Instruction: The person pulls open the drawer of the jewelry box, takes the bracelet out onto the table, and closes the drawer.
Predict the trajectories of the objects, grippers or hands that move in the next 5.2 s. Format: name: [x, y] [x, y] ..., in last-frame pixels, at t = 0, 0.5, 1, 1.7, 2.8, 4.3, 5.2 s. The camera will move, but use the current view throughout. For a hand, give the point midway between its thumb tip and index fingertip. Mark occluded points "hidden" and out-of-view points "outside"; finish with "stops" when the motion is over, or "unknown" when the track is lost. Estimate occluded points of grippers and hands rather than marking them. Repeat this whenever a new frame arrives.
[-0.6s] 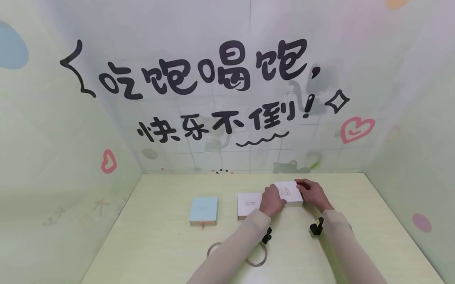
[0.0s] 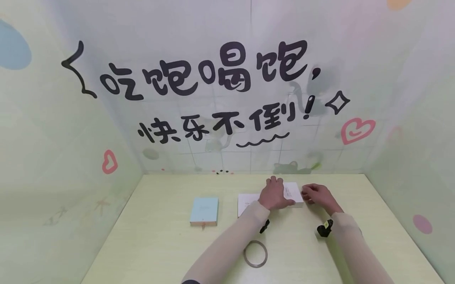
right hand: [296, 188] [294, 193] [294, 195] [296, 195] [303, 196] [312, 196] [316, 196]

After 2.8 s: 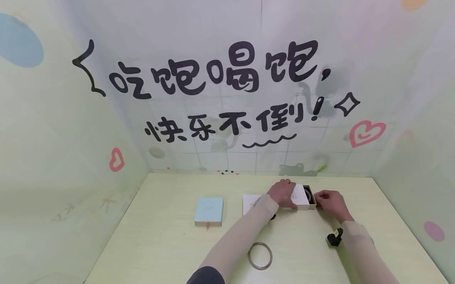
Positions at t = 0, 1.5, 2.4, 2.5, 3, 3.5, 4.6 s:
right hand: [309, 198] [319, 199] [322, 199] [322, 198] [319, 191] [307, 194] [300, 194]

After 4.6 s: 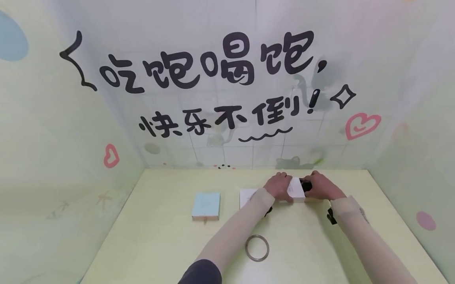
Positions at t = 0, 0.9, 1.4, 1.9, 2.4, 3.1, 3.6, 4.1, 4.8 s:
brownish bangle bracelet: [307, 186] [308, 186] [312, 186] [310, 199] [304, 226] [296, 249] stops
right hand: [297, 188] [298, 187] [300, 185] [297, 199] [290, 226] [284, 251] [283, 252] [285, 241] [294, 205]

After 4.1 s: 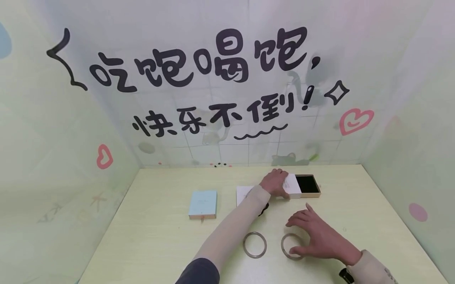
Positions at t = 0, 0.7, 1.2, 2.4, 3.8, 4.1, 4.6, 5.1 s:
right hand: [282, 238] [291, 202] [301, 176] [312, 185] [310, 186] [308, 186] [303, 186] [296, 187]

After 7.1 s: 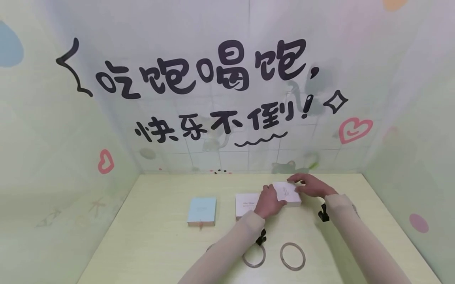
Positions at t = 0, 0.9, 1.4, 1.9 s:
right hand: [285, 185] [287, 187] [292, 194] [293, 202]

